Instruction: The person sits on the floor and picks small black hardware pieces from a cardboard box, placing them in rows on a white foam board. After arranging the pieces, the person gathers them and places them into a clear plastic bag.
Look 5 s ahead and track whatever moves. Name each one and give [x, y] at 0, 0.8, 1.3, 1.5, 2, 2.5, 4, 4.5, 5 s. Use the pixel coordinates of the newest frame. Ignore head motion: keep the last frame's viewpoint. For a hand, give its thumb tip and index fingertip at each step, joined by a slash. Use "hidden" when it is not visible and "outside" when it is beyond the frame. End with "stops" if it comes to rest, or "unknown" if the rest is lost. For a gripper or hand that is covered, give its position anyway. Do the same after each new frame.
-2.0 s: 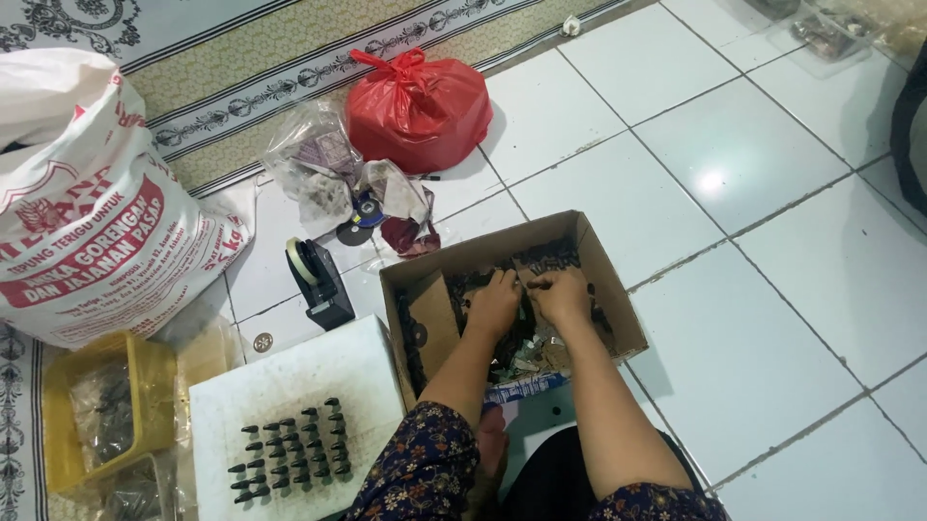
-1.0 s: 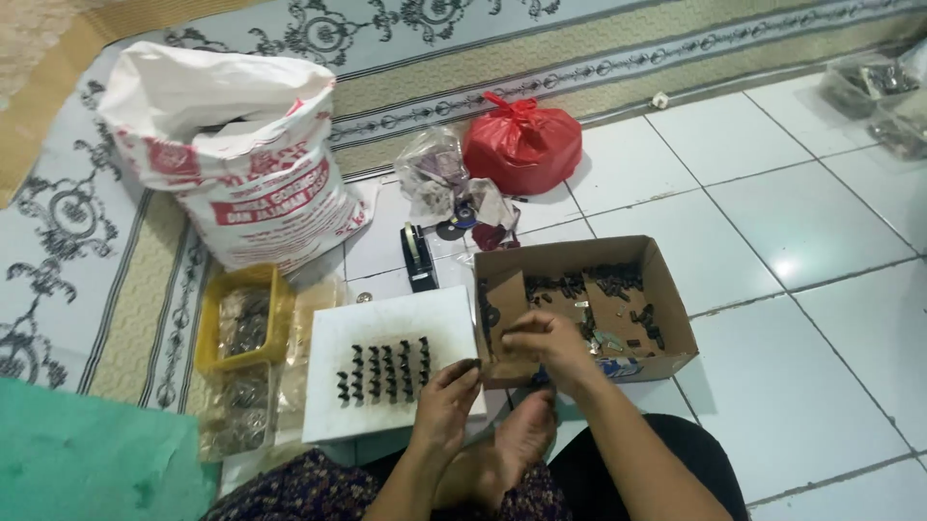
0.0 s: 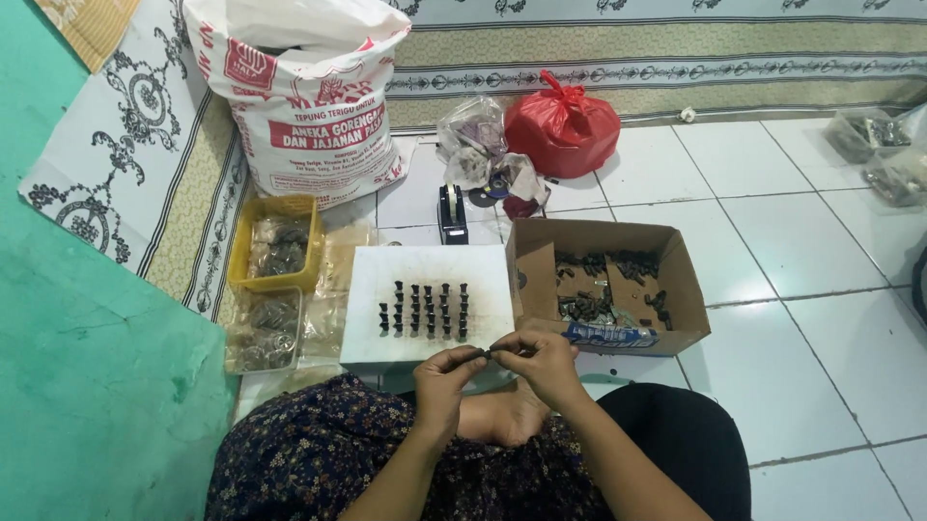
small black hardware piece: [487, 353] [490, 361] [433, 305] [393, 277] [382, 287] stops
small black hardware piece: hidden hidden hidden hidden hidden hidden [592, 279] [599, 266] [628, 260]
left hand: [486, 361]/[479, 349] [488, 365]/[483, 353] [433, 310]/[427, 303] [390, 281]/[385, 274] [378, 287]/[378, 279] [368, 282]/[365, 267] [587, 273]/[588, 273] [600, 261]/[591, 258] [590, 281]/[572, 280]
right hand: [496, 354]/[493, 349] [494, 363]/[492, 359] [434, 317]/[435, 305] [396, 281]/[395, 272] [387, 290]/[389, 290] [401, 274]/[398, 274] [596, 281]/[596, 280] [597, 270]/[595, 270] [638, 253]/[636, 255]

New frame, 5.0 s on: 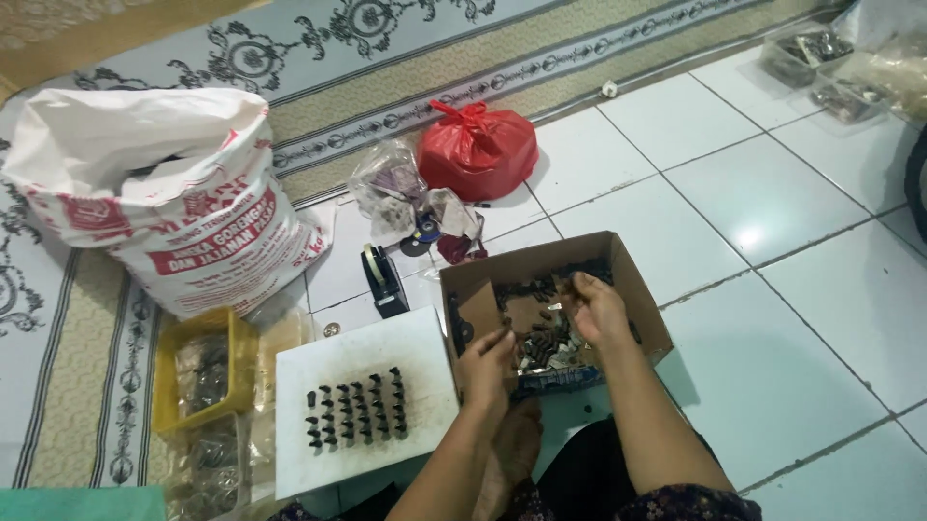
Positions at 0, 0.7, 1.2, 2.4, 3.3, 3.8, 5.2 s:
small black hardware piece: [565, 285] [449, 428] [433, 455] [453, 473] [407, 449] [306, 420] [300, 369]
left hand: [518, 333]/[504, 331] [433, 482]/[436, 460] [425, 480]/[426, 459] [440, 483]/[439, 467] [383, 457]/[384, 447] [280, 429]/[285, 423] [231, 413]/[230, 402]
right hand: [573, 275]/[572, 278] [442, 439]/[441, 426] [425, 464]/[424, 450] [442, 489]/[439, 472] [405, 468]/[401, 446] [287, 441]/[292, 428] [293, 374]/[290, 372]

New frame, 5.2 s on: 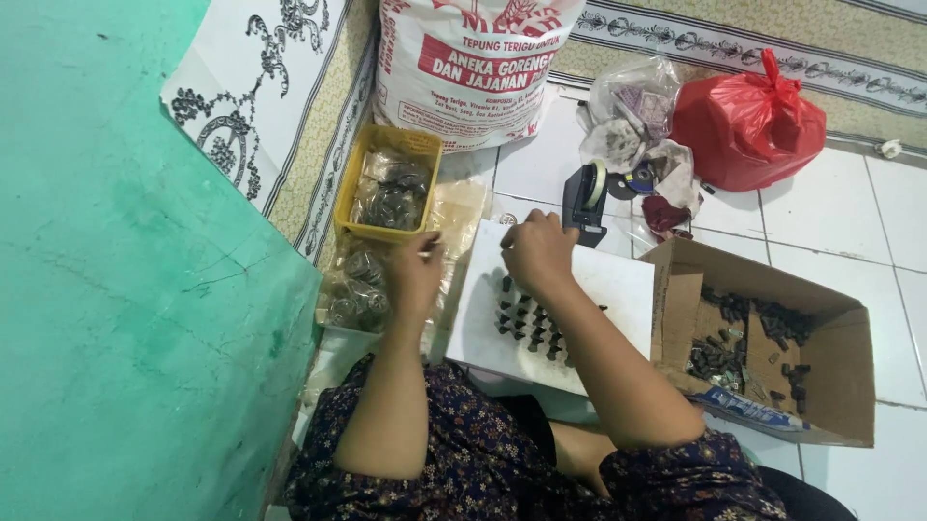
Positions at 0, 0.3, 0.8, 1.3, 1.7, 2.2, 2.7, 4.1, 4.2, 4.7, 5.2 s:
small black hardware piece: [507, 247] [514, 271] stops
small clear plastic bag: [439, 297] [439, 297] [411, 281] [406, 271] [409, 269] [420, 284] [425, 272] [631, 499] [619, 487] [610, 456] [607, 457]
left hand: [442, 253]/[440, 240] [416, 258]/[422, 261] [427, 295]/[429, 306] [413, 288]/[418, 294] [418, 292]/[400, 274] [415, 251]/[419, 274] [422, 267]/[417, 264] [583, 458]/[569, 439] [576, 451]/[568, 431] [575, 457]/[574, 448] [553, 447]/[564, 425]
right hand: [515, 253]/[511, 248] [437, 266]/[439, 265] [431, 274]/[438, 271] [430, 266]/[434, 273] [412, 274]/[427, 274] [425, 272]/[434, 273] [413, 329]/[423, 328] [611, 456]/[623, 452] [596, 464]/[610, 449] [592, 457]/[590, 404] [587, 472]/[589, 406]

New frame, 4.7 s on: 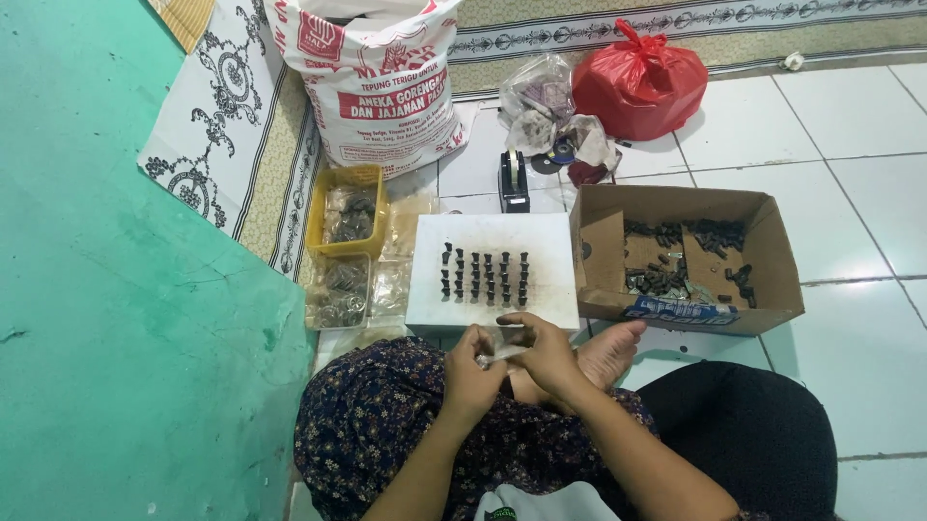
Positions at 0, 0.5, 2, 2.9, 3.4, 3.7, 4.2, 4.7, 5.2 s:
small clear plastic bag: [501, 343] [494, 341] [431, 286] [435, 280] [446, 277] [454, 282] [427, 267] [428, 283] [452, 285]
left hand: [496, 364]/[490, 354] [476, 359]/[478, 339] [425, 305]/[426, 287] [428, 299]/[428, 281] [438, 290]/[435, 273] [454, 281]/[451, 264] [424, 282]/[416, 257] [418, 303]/[411, 273] [442, 303]/[435, 274]
right hand: [508, 359]/[500, 320] [496, 365]/[495, 319] [512, 314]/[513, 251] [515, 292]/[513, 276] [489, 262]/[492, 248] [455, 270]/[442, 249] [462, 242]/[456, 228] [482, 302]/[479, 263] [501, 278]/[496, 271]

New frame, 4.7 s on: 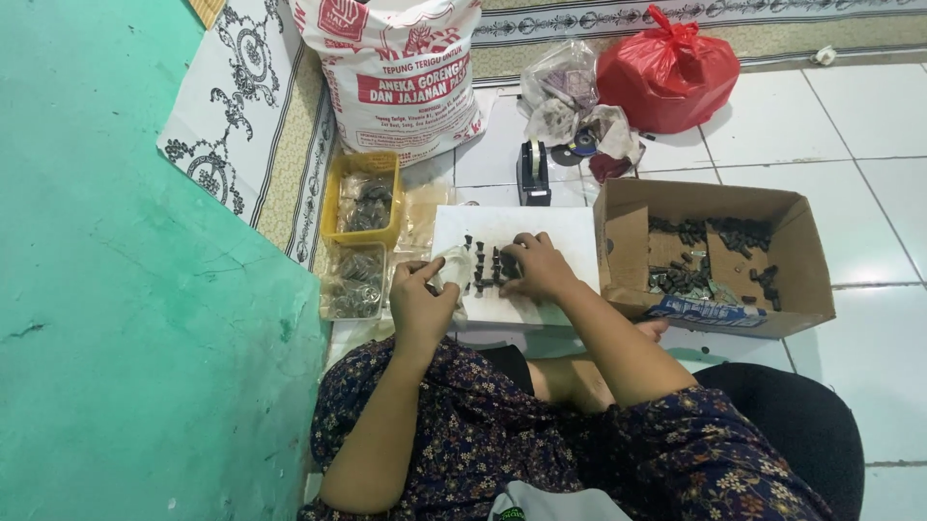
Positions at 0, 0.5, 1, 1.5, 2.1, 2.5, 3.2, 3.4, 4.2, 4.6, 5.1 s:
small clear plastic bag: [455, 272] [479, 275] [497, 274] [478, 278] [447, 272] [458, 271] [484, 277] [488, 275] [487, 278] [487, 290] [455, 260]
bunch of black hardware pieces: [497, 266] [510, 272] [511, 261] [492, 264] [492, 267] [483, 266] [507, 271] [515, 255] [490, 254] [477, 253] [471, 282]
left hand: [445, 292]/[437, 261] [469, 293]/[462, 263] [494, 289]/[479, 263] [487, 279]/[463, 258] [446, 289]/[428, 255] [456, 287]/[439, 254] [479, 288]/[464, 254] [486, 287]/[471, 253] [492, 266]/[475, 245] [489, 264]/[478, 249] [453, 273]/[433, 240]
right hand: [506, 292]/[503, 252] [524, 268]/[518, 262] [511, 231]/[514, 214] [490, 274]/[484, 267] [523, 268]/[521, 251] [473, 290]/[476, 259] [506, 271]/[500, 256] [511, 259]/[510, 238] [494, 264]/[479, 247] [484, 258]/[469, 244] [518, 273]/[508, 245]

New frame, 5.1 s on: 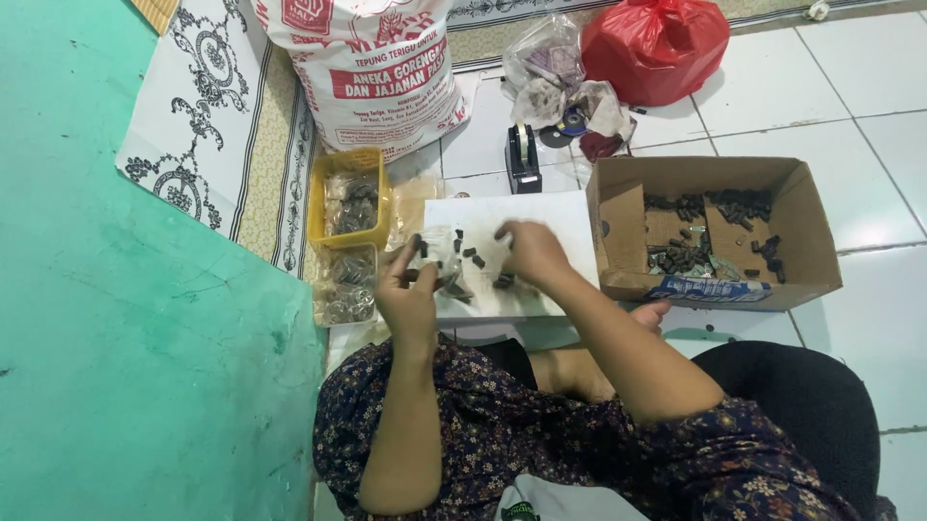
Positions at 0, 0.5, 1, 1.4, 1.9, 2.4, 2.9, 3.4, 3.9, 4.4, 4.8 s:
small clear plastic bag: [443, 262] [418, 265] [405, 267] [432, 262] [469, 263] [471, 267] [471, 264] [458, 276] [463, 276] [469, 277] [467, 286]
bunch of black hardware pieces: [461, 284] [465, 260] [458, 261] [473, 279] [505, 257] [507, 252] [478, 287] [494, 275] [472, 292] stops
left hand: [442, 276]/[419, 243] [410, 273]/[385, 240] [410, 270]/[381, 236] [430, 273]/[410, 234] [466, 274]/[451, 236] [460, 257]/[452, 239] [456, 255]/[445, 235] [447, 280]/[437, 260] [449, 281]/[446, 266] [460, 275]/[443, 257] [456, 272]/[446, 254]
right hand: [512, 268]/[499, 240] [474, 245]/[480, 228] [455, 273]/[457, 263] [475, 284]/[468, 274] [508, 268]/[501, 256] [502, 207]/[508, 187] [474, 231]/[461, 217] [520, 276]/[516, 254] [495, 281]/[492, 273] [510, 256]/[504, 242] [476, 273]/[456, 257]

